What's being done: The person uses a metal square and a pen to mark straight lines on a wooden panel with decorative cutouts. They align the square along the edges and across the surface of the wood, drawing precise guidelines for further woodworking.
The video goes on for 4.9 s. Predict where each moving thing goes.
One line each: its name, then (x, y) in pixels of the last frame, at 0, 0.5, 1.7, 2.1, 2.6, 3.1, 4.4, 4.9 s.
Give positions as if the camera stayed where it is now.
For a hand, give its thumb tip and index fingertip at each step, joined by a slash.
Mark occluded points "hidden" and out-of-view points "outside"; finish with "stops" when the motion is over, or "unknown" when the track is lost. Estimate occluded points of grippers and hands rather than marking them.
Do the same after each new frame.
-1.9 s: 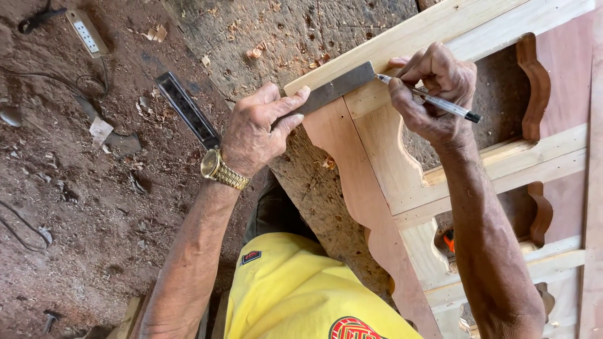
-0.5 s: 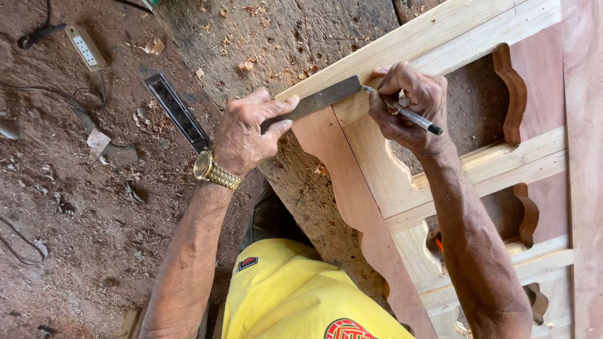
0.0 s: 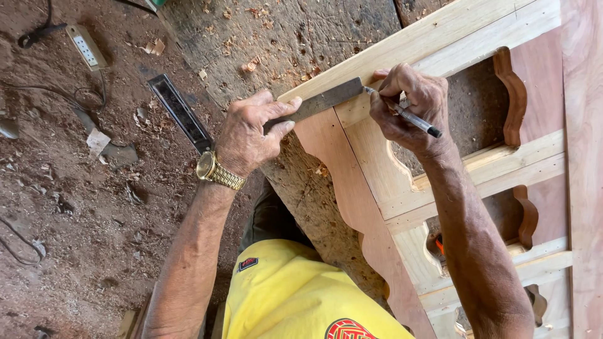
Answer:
metal try square with black handle: (301, 111) (294, 125) (359, 144) (317, 33) (397, 74) (397, 93) (377, 90) (369, 88)
clear ballpoint pen with black end: (403, 113) (501, 201) hidden (277, 199) (257, 167) (307, 52) (307, 43) (310, 41)
left hand: (289, 125)/(298, 101) (288, 138)/(293, 113) (275, 179)/(271, 152) outside/(267, 4) (359, 4)/(362, 34) (389, 14)/(383, 44) (384, 60)/(395, 105) (377, 37)/(393, 100)
right hand: (373, 95)/(390, 105) (468, 157)/(453, 155) (285, 213)/(300, 196) (260, 175)/(277, 176) (255, 149)/(274, 162) (336, 9)/(323, 28) (337, 35)/(334, 29) (340, 32)/(334, 22)

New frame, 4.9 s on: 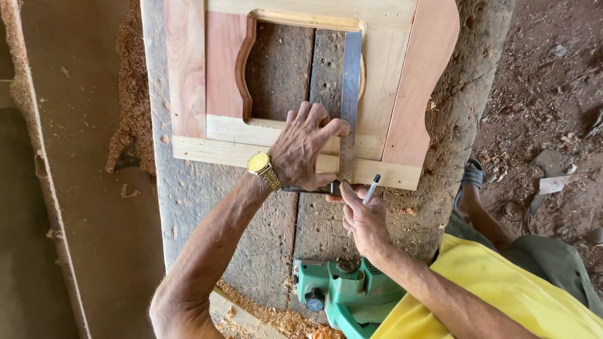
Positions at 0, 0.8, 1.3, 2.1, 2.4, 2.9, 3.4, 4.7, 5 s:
metal try square with black handle: (348, 141) (349, 132) (349, 135) (350, 137) (351, 136) (349, 135) (349, 136) (350, 131) (358, 162)
clear ballpoint pen with black end: (367, 198) (363, 194) (361, 196) (364, 196) (364, 197) (392, 199) (371, 194) (516, 172) outside
left hand: (327, 176)/(342, 130) (330, 184)/(354, 133) (318, 192)/(350, 150) (317, 191)/(348, 153) (319, 192)/(346, 154) (319, 196)/(345, 153) (315, 199)/(346, 151) (307, 195)/(348, 152) (332, 204)/(346, 197)
right hand: (346, 190)/(343, 194) (341, 188)/(337, 193) (341, 184)/(334, 190) (343, 189)/(336, 192) (342, 193)/(340, 195) (379, 193)/(372, 180) (357, 179)/(354, 167) (495, 155)/(486, 152) outside

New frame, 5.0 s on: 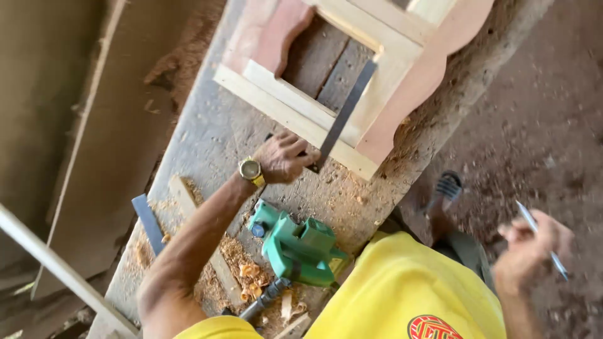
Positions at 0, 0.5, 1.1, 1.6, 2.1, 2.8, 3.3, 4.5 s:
metal try square with black handle: (336, 130) (300, 181) (520, 73) outside outside outside outside outside
clear ballpoint pen with black end: (542, 239) outside outside outside outside outside outside outside
left hand: (307, 153)/(318, 149) (326, 210)/(330, 180) (596, 68)/(574, 69) outside outside outside outside outside
right hand: (544, 218)/(539, 212) outside outside outside outside outside outside outside

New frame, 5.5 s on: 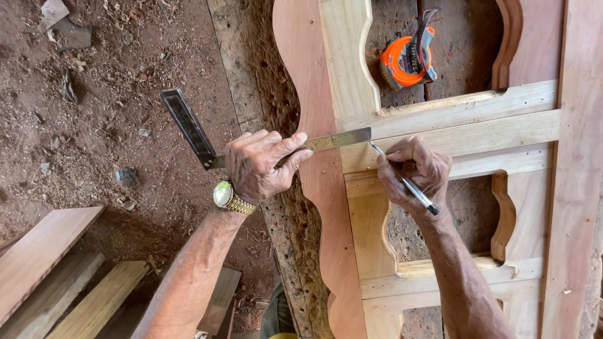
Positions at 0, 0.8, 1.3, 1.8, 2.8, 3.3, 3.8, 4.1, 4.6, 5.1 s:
metal try square with black handle: (309, 145) (313, 144) (311, 143) (321, 171) (350, 231) (446, 331) (450, 265) (396, 153) (375, 106) (374, 106)
clear ballpoint pen with black end: (405, 179) (406, 177) (409, 175) (351, 322) (403, 317) (357, 300) (320, 285) (344, 228) (346, 177) (345, 180)
left hand: (307, 151)/(305, 135) (308, 150)/(305, 134) (308, 149)/(305, 133) (334, 187)/(328, 184) (382, 322)/(370, 296) outside (346, 300)/(329, 279) (363, 241)/(342, 234) (374, 180)/(344, 171) (373, 176)/(344, 166)
right hand: (380, 155)/(393, 159) (383, 153)/(395, 158) (383, 153)/(395, 157) (338, 287)/(341, 266) (363, 334)/(361, 301) outside outside/(420, 324) (415, 235)/(406, 211) (401, 171)/(397, 156) (402, 170)/(397, 155)

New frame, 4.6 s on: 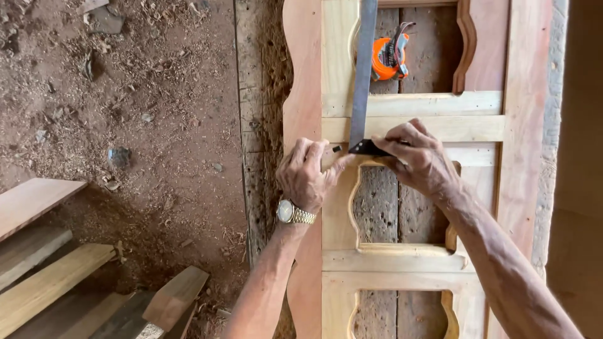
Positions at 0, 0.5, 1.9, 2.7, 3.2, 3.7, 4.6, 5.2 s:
clear ballpoint pen with black end: (328, 152) (326, 155) (322, 172) (323, 174) (323, 173) (324, 175) (323, 173) (292, 168)
left hand: (352, 157)/(327, 146) (352, 153)/(328, 143) (336, 158)/(348, 144) (337, 167)/(345, 155) (338, 165)/(348, 153) (341, 167)/(348, 154) (344, 159)/(349, 150) (299, 161)/(305, 138)
right hand: (377, 156)/(375, 141) (378, 152)/(375, 138) (380, 148)/(375, 135) (375, 160)/(372, 147) (375, 161)/(370, 144) (375, 159)/(371, 145) (372, 162)/(361, 132) (384, 165)/(361, 138)

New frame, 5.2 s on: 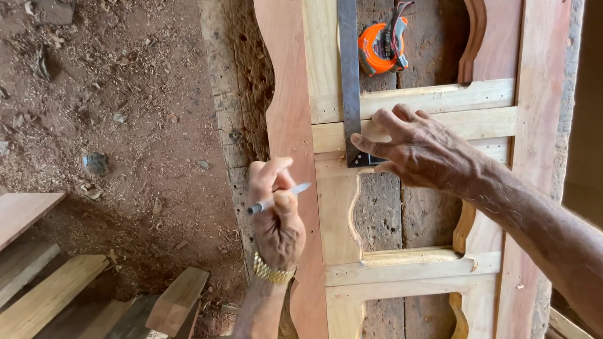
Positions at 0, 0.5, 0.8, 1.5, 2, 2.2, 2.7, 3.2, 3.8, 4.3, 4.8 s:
metal try square with black handle: (351, 94) (350, 93) (349, 95) (351, 97) (350, 95) (350, 94) (350, 96) (349, 94) (352, 111) outside outside
clear ballpoint pen with black end: (280, 198) (329, 186) (330, 184) (334, 183) (323, 182) (333, 167) (334, 161) (335, 158) outside outside outside
left hand: (287, 191)/(293, 158) (345, 181)/(338, 164) (346, 178)/(340, 163) (349, 176)/(344, 161) (340, 175)/(335, 160) (347, 163)/(339, 143) (347, 155)/(342, 138) (348, 152)/(342, 135) outside/(249, 328) outside outside
right hand: (382, 168)/(355, 142) (380, 170)/(355, 142) (382, 169)/(355, 142) (383, 171)/(356, 142) (382, 168)/(355, 142) (383, 169)/(356, 142) (382, 172)/(355, 142) (381, 170)/(351, 142) (380, 142)/(386, 147) outside outside

